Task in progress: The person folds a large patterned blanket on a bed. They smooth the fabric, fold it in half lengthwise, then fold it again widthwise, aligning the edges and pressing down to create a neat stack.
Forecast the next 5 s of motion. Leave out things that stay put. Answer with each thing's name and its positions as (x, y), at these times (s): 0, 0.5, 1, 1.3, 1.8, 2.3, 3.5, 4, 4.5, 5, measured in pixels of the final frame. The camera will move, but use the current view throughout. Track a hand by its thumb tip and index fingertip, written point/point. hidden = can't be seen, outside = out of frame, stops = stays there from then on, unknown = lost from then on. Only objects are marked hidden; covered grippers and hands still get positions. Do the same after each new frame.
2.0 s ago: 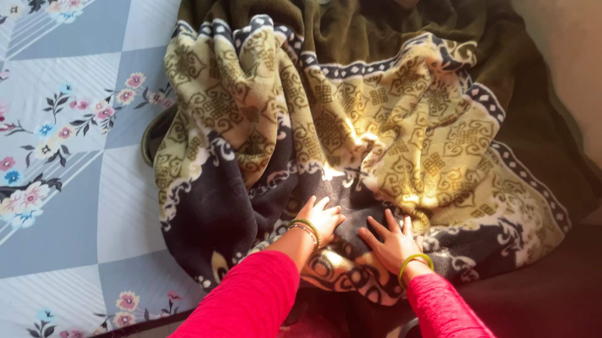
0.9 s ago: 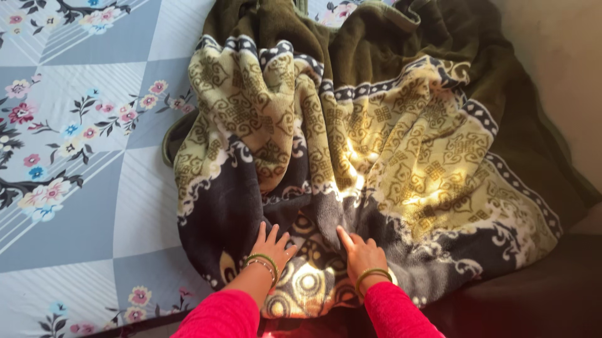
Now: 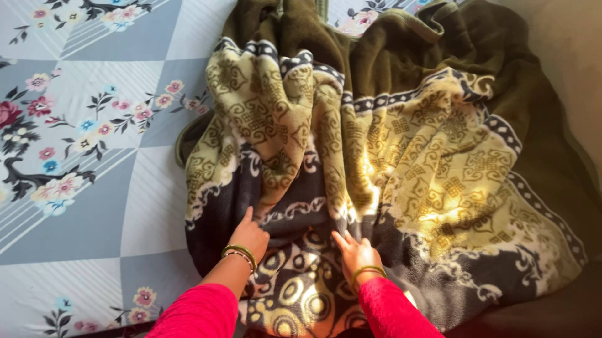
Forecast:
olive green patterned blanket: (376, 169) (371, 170) (365, 159) (365, 157) (366, 146) (363, 142) (339, 106) (342, 93) (342, 74) (342, 71)
left hand: (259, 243)/(254, 244) (295, 227)/(296, 217) (282, 173)/(299, 158) (220, 180)/(217, 177) (331, 188)/(342, 166) (312, 149)/(312, 150) (311, 113)/(301, 100) (311, 116)/(303, 97) (333, 91)/(330, 77) (334, 65)/(332, 53)
right hand: (356, 270)/(343, 257) (331, 229)/(344, 204) (348, 204)/(349, 172) (316, 222)/(311, 195) (343, 194)/(347, 171) (341, 167)/(347, 154) (343, 99)/(355, 87) (373, 84)/(391, 72) (355, 78)/(366, 60) (353, 86)/(365, 64)

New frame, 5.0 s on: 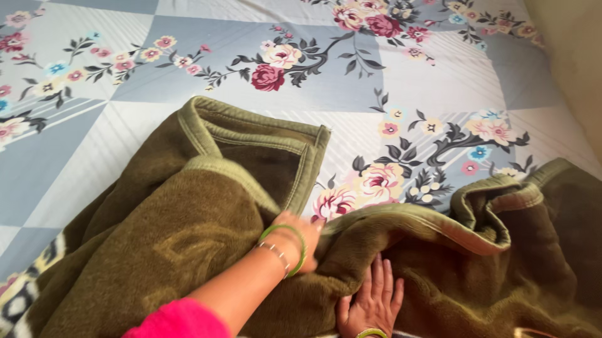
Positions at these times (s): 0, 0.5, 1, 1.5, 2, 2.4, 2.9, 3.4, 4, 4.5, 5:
olive green patterned blanket: (325, 272) (332, 268) (359, 269) (371, 261) (365, 258) (364, 250) (369, 248) (367, 249) (358, 251) (361, 244) (362, 248)
left hand: (307, 264)/(313, 225) (333, 212)/(349, 180) (354, 265)/(360, 232) (354, 264)/(356, 233) (352, 264)/(344, 238) (354, 264)/(348, 238) (356, 264)/(362, 230) (356, 264)/(362, 229) (387, 220)/(385, 186) (383, 219)/(383, 187) (382, 218)/(383, 185)
right hand: (346, 294)/(372, 258) (347, 291)/(369, 258) (353, 286)/(368, 257) (398, 248)/(408, 225) (404, 199)/(408, 196) (396, 269)/(423, 248) (404, 217)/(431, 196) (431, 207)/(451, 189) (403, 216)/(426, 193) (453, 206)/(453, 186) (459, 171)/(466, 160)

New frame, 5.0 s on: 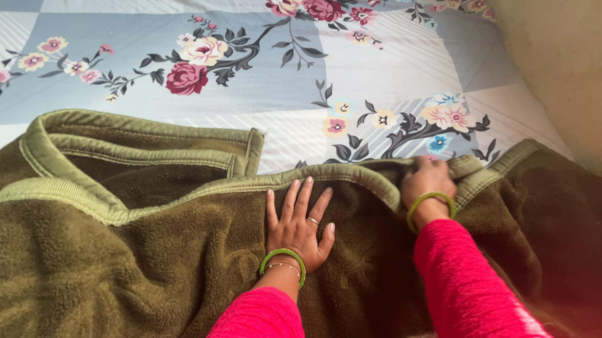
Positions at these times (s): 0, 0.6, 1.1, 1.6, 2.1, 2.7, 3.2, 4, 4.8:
olive green patterned blanket: (315, 258) (328, 258) (341, 254) (364, 256) (412, 252) (414, 242) (412, 232) (407, 231) (407, 259)
left hand: (330, 225)/(328, 187) (332, 225)/(329, 187) (332, 224)/(330, 185) (337, 223)/(337, 187) (426, 223)/(438, 198) (423, 215)/(437, 186) (422, 212)/(435, 182) (421, 209)/(438, 180) (416, 202)/(431, 175)
right hand: (411, 162)/(418, 149) (393, 203)/(427, 188) (389, 190)/(420, 164) (380, 266)/(413, 237) (413, 259)/(439, 231) (496, 215)/(527, 177) (496, 189)/(507, 155) (481, 214)/(524, 203) (501, 268)/(553, 257)

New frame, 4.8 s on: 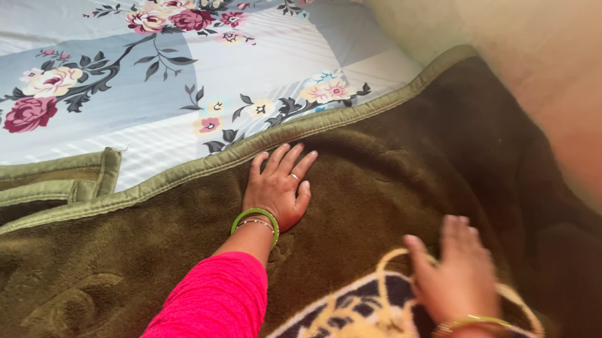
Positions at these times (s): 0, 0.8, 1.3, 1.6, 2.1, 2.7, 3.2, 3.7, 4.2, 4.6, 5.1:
olive green patterned blanket: (310, 249) (360, 288) (392, 328) (408, 322) (435, 320) outside outside outside outside outside outside
left hand: (305, 184)/(313, 152) (435, 231)/(426, 194) (433, 230)/(434, 193) (432, 232)/(434, 194) (429, 228)/(433, 189) (482, 257)/(474, 224) outside/(582, 312) outside/(588, 304) outside/(582, 301) outside/(580, 294) outside
right hand: (405, 231)/(453, 206) (438, 214)/(472, 191) (486, 217)/(501, 197) (527, 224)/(548, 201) outside outside (558, 327)/outside outside outside outside outside

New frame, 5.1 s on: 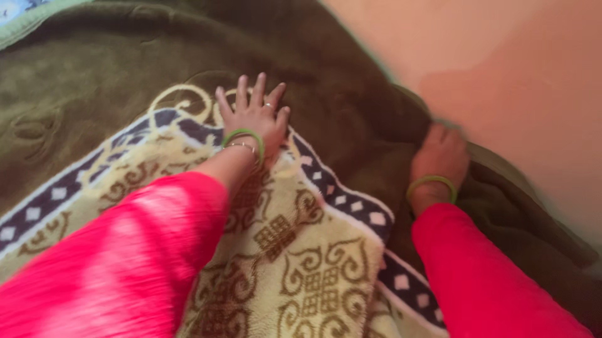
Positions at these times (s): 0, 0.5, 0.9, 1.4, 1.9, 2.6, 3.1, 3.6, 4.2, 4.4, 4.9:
olive green patterned blanket: (235, 216) (237, 201) (239, 189) (233, 191) (223, 219) (180, 267) outside outside hidden hidden hidden
left hand: (294, 104)/(288, 70) (378, 160)/(373, 126) (385, 169)/(371, 126) (377, 182)/(362, 125) (417, 274)/(405, 210) (396, 318)/(383, 244) outside/(339, 334) outside unknown
right hand: (436, 138)/(435, 137) (401, 206)/(476, 181) (474, 190)/(491, 170) (421, 226)/(481, 216) (421, 221)/(483, 204) (392, 275)/(442, 237) outside/(433, 295) outside unknown

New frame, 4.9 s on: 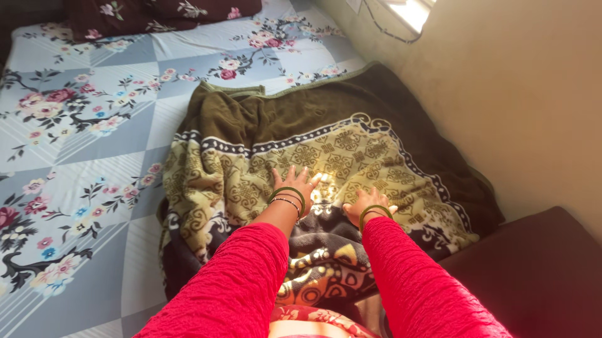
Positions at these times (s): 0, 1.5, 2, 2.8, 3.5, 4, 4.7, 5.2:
olive green patterned blanket: (320, 188) (321, 170) (306, 176) (296, 188) (305, 190) (293, 192) (272, 208) (273, 205)
left hand: (306, 204)/(319, 177) (261, 200)/(263, 171) (227, 209)/(233, 178) unknown
right hand: (344, 208)/(358, 195) (287, 200)/(290, 182) (257, 203)/(266, 182) (239, 223)/(247, 201) (231, 260)/(243, 235) (204, 255)/(219, 230) (178, 261)/(200, 234) (172, 265)/(192, 238)

